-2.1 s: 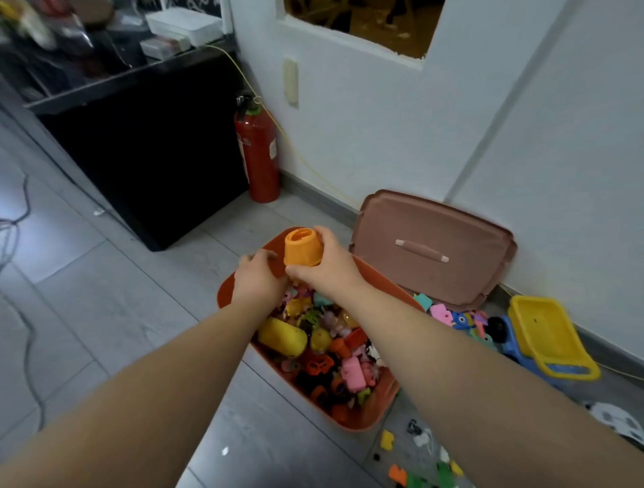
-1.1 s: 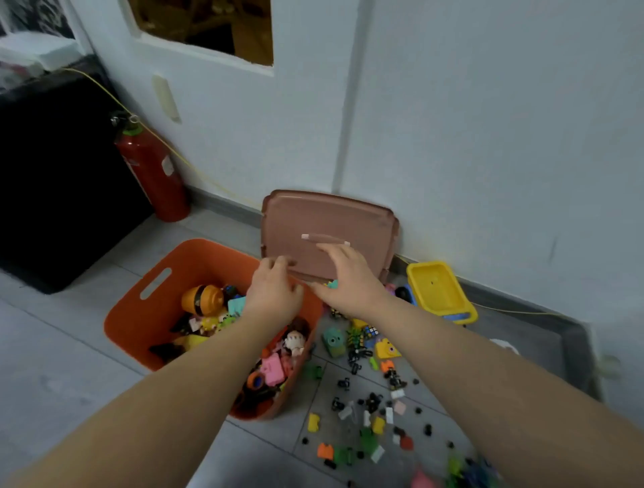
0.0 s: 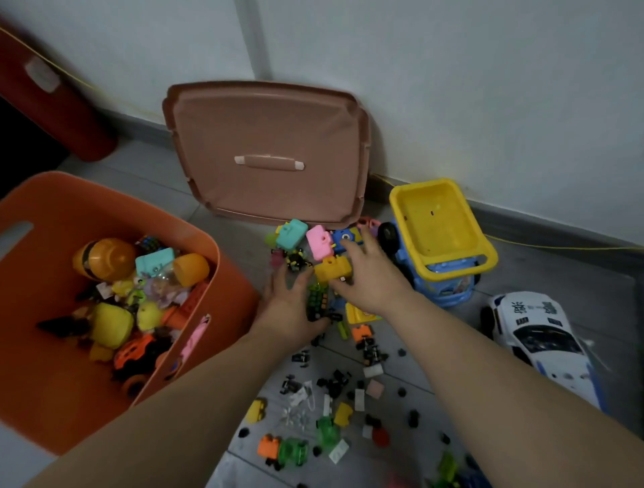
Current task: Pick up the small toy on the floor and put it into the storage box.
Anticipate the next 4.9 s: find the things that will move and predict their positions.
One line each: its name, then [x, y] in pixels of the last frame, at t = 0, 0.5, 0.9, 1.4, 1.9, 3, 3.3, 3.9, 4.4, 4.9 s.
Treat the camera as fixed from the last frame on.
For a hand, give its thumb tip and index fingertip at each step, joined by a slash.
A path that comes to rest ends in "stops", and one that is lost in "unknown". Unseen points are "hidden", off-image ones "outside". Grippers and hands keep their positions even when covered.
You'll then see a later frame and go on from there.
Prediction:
blue toy camera: [345, 238] [342, 248] [353, 255] [356, 287] [369, 303] [287, 183] [218, 167] [176, 199] [97, 276] [97, 276]
bunch of yellow toy and mini puzzle cubes: [328, 280] [333, 288] [339, 321] [339, 329] [325, 327] [219, 230] [140, 235] [78, 243] [87, 274] [95, 299]
yellow toy camera: [360, 313] [360, 313] [360, 313] [356, 340] [367, 352] [284, 256] [208, 244] [186, 305] stops
pink toy camera: [319, 241] [319, 241] [328, 275] [314, 283] stops
left hand: [328, 318]/[310, 264] [335, 289]/[313, 233] [351, 350]/[329, 285] [332, 347]/[331, 293] [323, 347]/[312, 309] [202, 269]/[187, 206] [101, 267]/[75, 216] [2, 267]/outside outside [92, 252]/[72, 205]
right hand: [331, 279]/[346, 234] [334, 278]/[347, 250] [330, 289]/[340, 253] [342, 361]/[343, 299] [356, 373]/[359, 332] [247, 235]/[238, 210] [91, 205]/[94, 182] [32, 224]/[30, 207] outside [123, 217]/[124, 159]

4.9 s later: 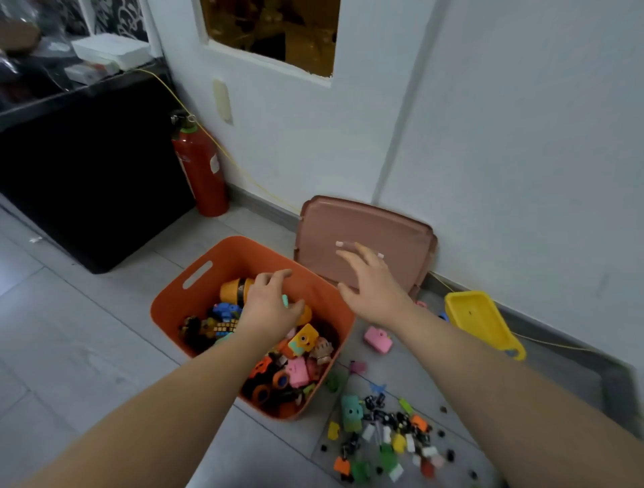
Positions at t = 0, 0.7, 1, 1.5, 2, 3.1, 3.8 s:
round pink pig toy: outside outside outside outside outside [441, 483] [432, 469]
orange building block: [342, 465] [342, 465] [342, 465] hidden hidden hidden [385, 425]
handful of small mixed blocks: [392, 435] [392, 435] [392, 435] [392, 435] [390, 433] [400, 428] [406, 429]
left hand: [302, 297]/[287, 266] [420, 381]/[418, 348] [399, 423]/[386, 383] [396, 471]/[371, 418] [397, 460]/[360, 419] [392, 458]/[366, 416] [422, 480]/[398, 419]
right hand: [339, 283]/[336, 251] [450, 416]/[445, 371] [461, 480]/[451, 427] outside/[470, 487] outside/[435, 483] outside/[473, 459] [439, 485]/[444, 434]

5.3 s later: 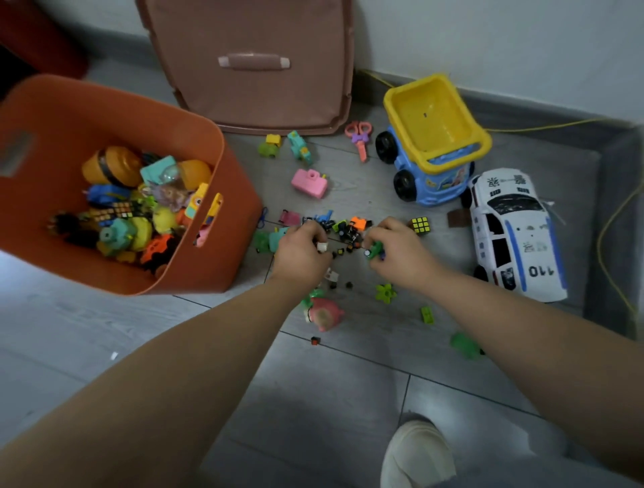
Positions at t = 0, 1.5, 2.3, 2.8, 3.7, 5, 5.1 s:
teal toy camera: [276, 239] [276, 239] [276, 239] [276, 239] [276, 239] [297, 237] [301, 242]
round pink pig toy: [325, 314] [325, 314] [325, 314] [325, 314] [330, 315] [334, 267] [334, 269]
handful of small mixed blocks: [347, 244] [92, 198] hidden hidden hidden hidden hidden
handful of white and black pieces: hidden hidden [321, 266] [321, 266] [321, 266] [323, 228] [325, 231]
left hand: [322, 253]/[324, 245] [79, 209]/[80, 180] [167, 163]/[153, 153] [330, 216]/[319, 178] [335, 335]/[338, 271] [332, 282]/[311, 227] [326, 279]/[312, 232]
right hand: [376, 263]/[367, 250] [99, 221]/[99, 200] [206, 147]/[197, 133] [394, 240]/[391, 207] [408, 325]/[400, 304] [335, 278]/[322, 235] [335, 274]/[325, 239]

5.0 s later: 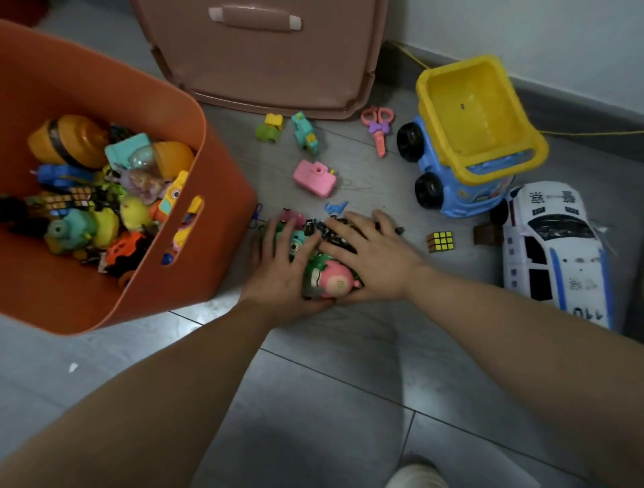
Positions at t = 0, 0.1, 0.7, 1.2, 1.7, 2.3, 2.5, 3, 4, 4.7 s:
teal toy camera: [296, 242] [299, 248] [321, 247] [319, 231] [304, 185] [105, 137] [125, 164] [162, 239] stops
round pink pig toy: [336, 280] [336, 281] [319, 359] stops
handful of white and black pieces: [327, 236] [330, 239] [340, 245] [384, 232] [383, 149] [2, 32] outside hidden hidden hidden
left hand: [333, 301]/[313, 233] [326, 296]/[314, 238] [316, 250]/[319, 228] [320, 252]/[317, 224] [311, 209]/[298, 165] [46, 154]/[12, 136] [50, 187]/[45, 157] [104, 220]/[100, 158] [283, 143]/[275, 84] [302, 325]/[280, 270]
right hand: [337, 297]/[325, 242] [338, 292]/[328, 247] [334, 257]/[335, 231] [372, 245]/[381, 239] [357, 169]/[373, 156] [12, 67]/[42, 50] [17, 86]/[36, 69] outside/[4, 53] [342, 160]/[367, 125] [381, 288]/[389, 233]

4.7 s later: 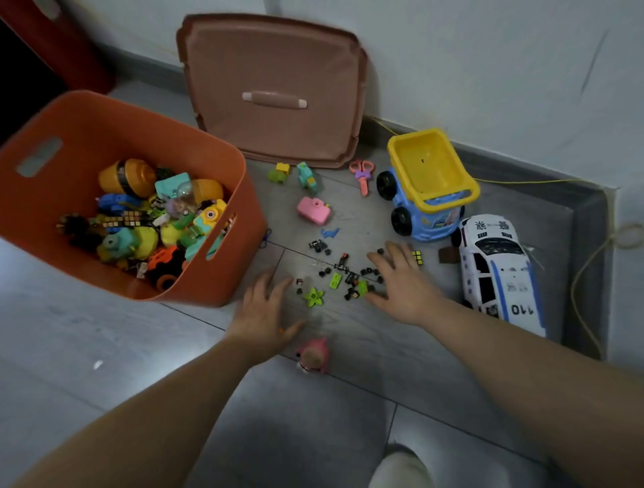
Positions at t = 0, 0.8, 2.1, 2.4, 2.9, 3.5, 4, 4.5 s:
mini puzzle cube: [417, 258] [349, 259] hidden [358, 248] [335, 174] [145, 99] hidden hidden
handful of green and black pieces: [335, 283] [331, 287] [314, 279] [309, 270] [296, 201] [151, 157] [130, 188] [112, 214]
left hand: [304, 318]/[287, 277] [335, 315]/[316, 261] [320, 282]/[316, 264] [316, 275]/[309, 262] [303, 199]/[288, 183] [110, 137]/[98, 123] [52, 176]/[52, 148] [174, 159]/[181, 132]
right hand: [366, 292]/[372, 250] [341, 300]/[337, 259] [342, 281]/[341, 266] [352, 261]/[353, 244] [319, 193]/[324, 169] [133, 113]/[127, 107] [66, 136]/[67, 112] [229, 151]/[240, 130]

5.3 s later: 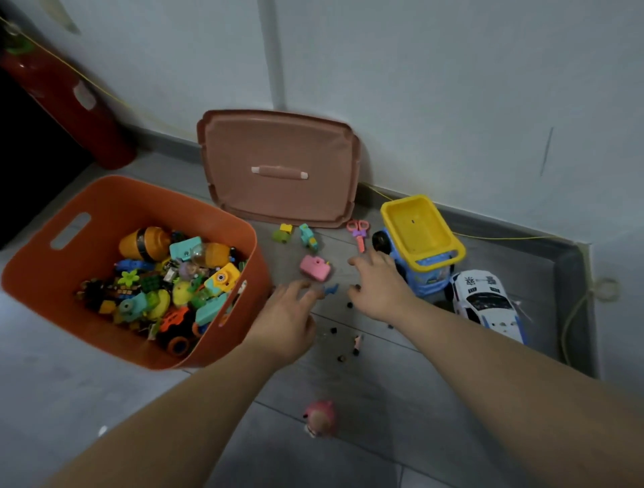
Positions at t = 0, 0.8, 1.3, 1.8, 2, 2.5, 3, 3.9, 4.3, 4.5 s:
pink toy camera: [315, 267] [315, 267] [315, 267] [315, 267] [315, 267] [326, 320] hidden hidden hidden hidden
teal and yellow toy camera: [308, 237] [308, 237] [308, 237] [310, 236] [313, 241] [332, 305] [335, 312] [334, 273] [305, 219] [248, 212]
pink toy scissors: [358, 232] [358, 232] [358, 232] [341, 262] [346, 274] [342, 278] [349, 299] [370, 279] [347, 225] [290, 207]
green and yellow small toy: [283, 232] [283, 232] [283, 232] [291, 228] [296, 242] [308, 279] [307, 300] [304, 341] stops
left hand: [310, 317]/[321, 290] [311, 319]/[306, 297] [319, 274]/[301, 249] [327, 240]/[302, 214] [329, 246]/[310, 229] [344, 328]/[327, 281] [331, 319]/[329, 288] [336, 292]/[325, 265] [305, 243]/[289, 210] [246, 234]/[229, 201]
right hand: [348, 286]/[351, 259] [346, 303]/[343, 280] [340, 261]/[345, 237] [335, 267]/[343, 250] [338, 276]/[344, 258] [339, 317]/[341, 271] [347, 321]/[347, 300] [374, 291]/[370, 278] [343, 238]/[334, 219] [284, 222]/[273, 203]

